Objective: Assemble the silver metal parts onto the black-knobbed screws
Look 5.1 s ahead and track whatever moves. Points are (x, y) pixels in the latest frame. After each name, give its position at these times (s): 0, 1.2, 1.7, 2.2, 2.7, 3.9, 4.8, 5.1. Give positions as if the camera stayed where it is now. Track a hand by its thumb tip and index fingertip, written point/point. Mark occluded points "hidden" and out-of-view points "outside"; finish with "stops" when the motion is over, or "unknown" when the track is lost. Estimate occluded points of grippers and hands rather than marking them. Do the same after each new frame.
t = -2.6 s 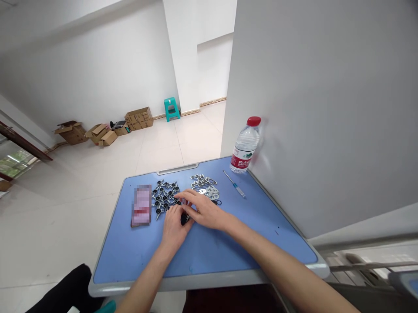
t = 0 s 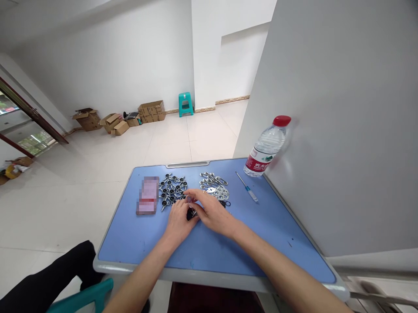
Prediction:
left hand: (194, 213)/(195, 211) (196, 213)/(194, 214) (195, 215)/(196, 214) (197, 214)/(196, 215) (194, 215)/(195, 213) (189, 204)/(187, 208) (190, 207)/(192, 206) (198, 219)/(199, 210)
right hand: (193, 202)/(182, 195) (198, 195)/(190, 189) (203, 208)/(201, 213) (206, 203)/(203, 207) (217, 205)/(213, 210) (193, 208)/(191, 207) (204, 201)/(201, 206) (218, 200)/(215, 206)

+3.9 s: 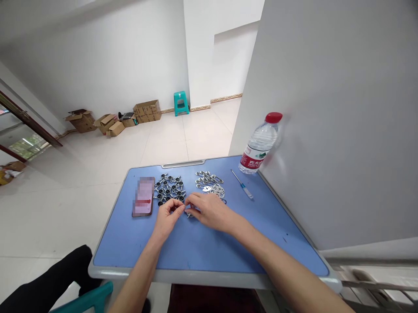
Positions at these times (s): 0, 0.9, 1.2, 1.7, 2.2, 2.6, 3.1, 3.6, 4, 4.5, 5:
left hand: (185, 204)/(183, 208) (186, 207)/(188, 206) (195, 219)/(195, 210) (192, 215)/(196, 212) (182, 209)/(184, 204) (185, 211)/(189, 205) (185, 211)/(188, 206) (191, 216)/(194, 213) (190, 214)/(194, 214) (189, 216)/(192, 215) (187, 216)/(191, 217)
right hand: (188, 208)/(187, 207) (200, 200)/(197, 205) (214, 198)/(211, 204) (210, 203)/(208, 206) (201, 202)/(199, 206) (189, 209)/(188, 213) (224, 187)/(223, 193) (221, 185)/(220, 187) (202, 203)/(199, 206) (198, 210)/(195, 215) (196, 214)/(194, 220)

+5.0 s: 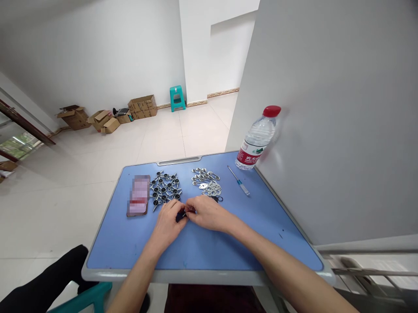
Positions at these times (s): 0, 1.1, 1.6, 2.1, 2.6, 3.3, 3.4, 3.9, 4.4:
left hand: (183, 214)/(187, 215) (184, 213)/(185, 216) (182, 207)/(182, 214) (182, 210)/(185, 216) (177, 208)/(182, 210) (180, 209)/(186, 208) (180, 209)/(185, 209) (180, 213)/(186, 205) (186, 217)/(191, 213)
right hand: (192, 212)/(190, 218) (219, 199)/(218, 203) (202, 194)/(198, 197) (189, 212)/(187, 214) (183, 206)/(178, 207) (179, 202)/(178, 202) (180, 203)/(178, 202) (196, 186)/(191, 187) (194, 184)/(192, 187)

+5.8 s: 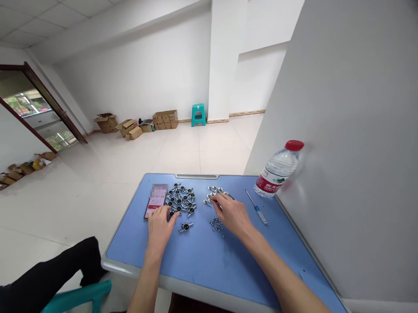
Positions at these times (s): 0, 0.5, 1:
left hand: (177, 214)/(172, 210) (187, 218)/(188, 203) (195, 223)/(198, 207)

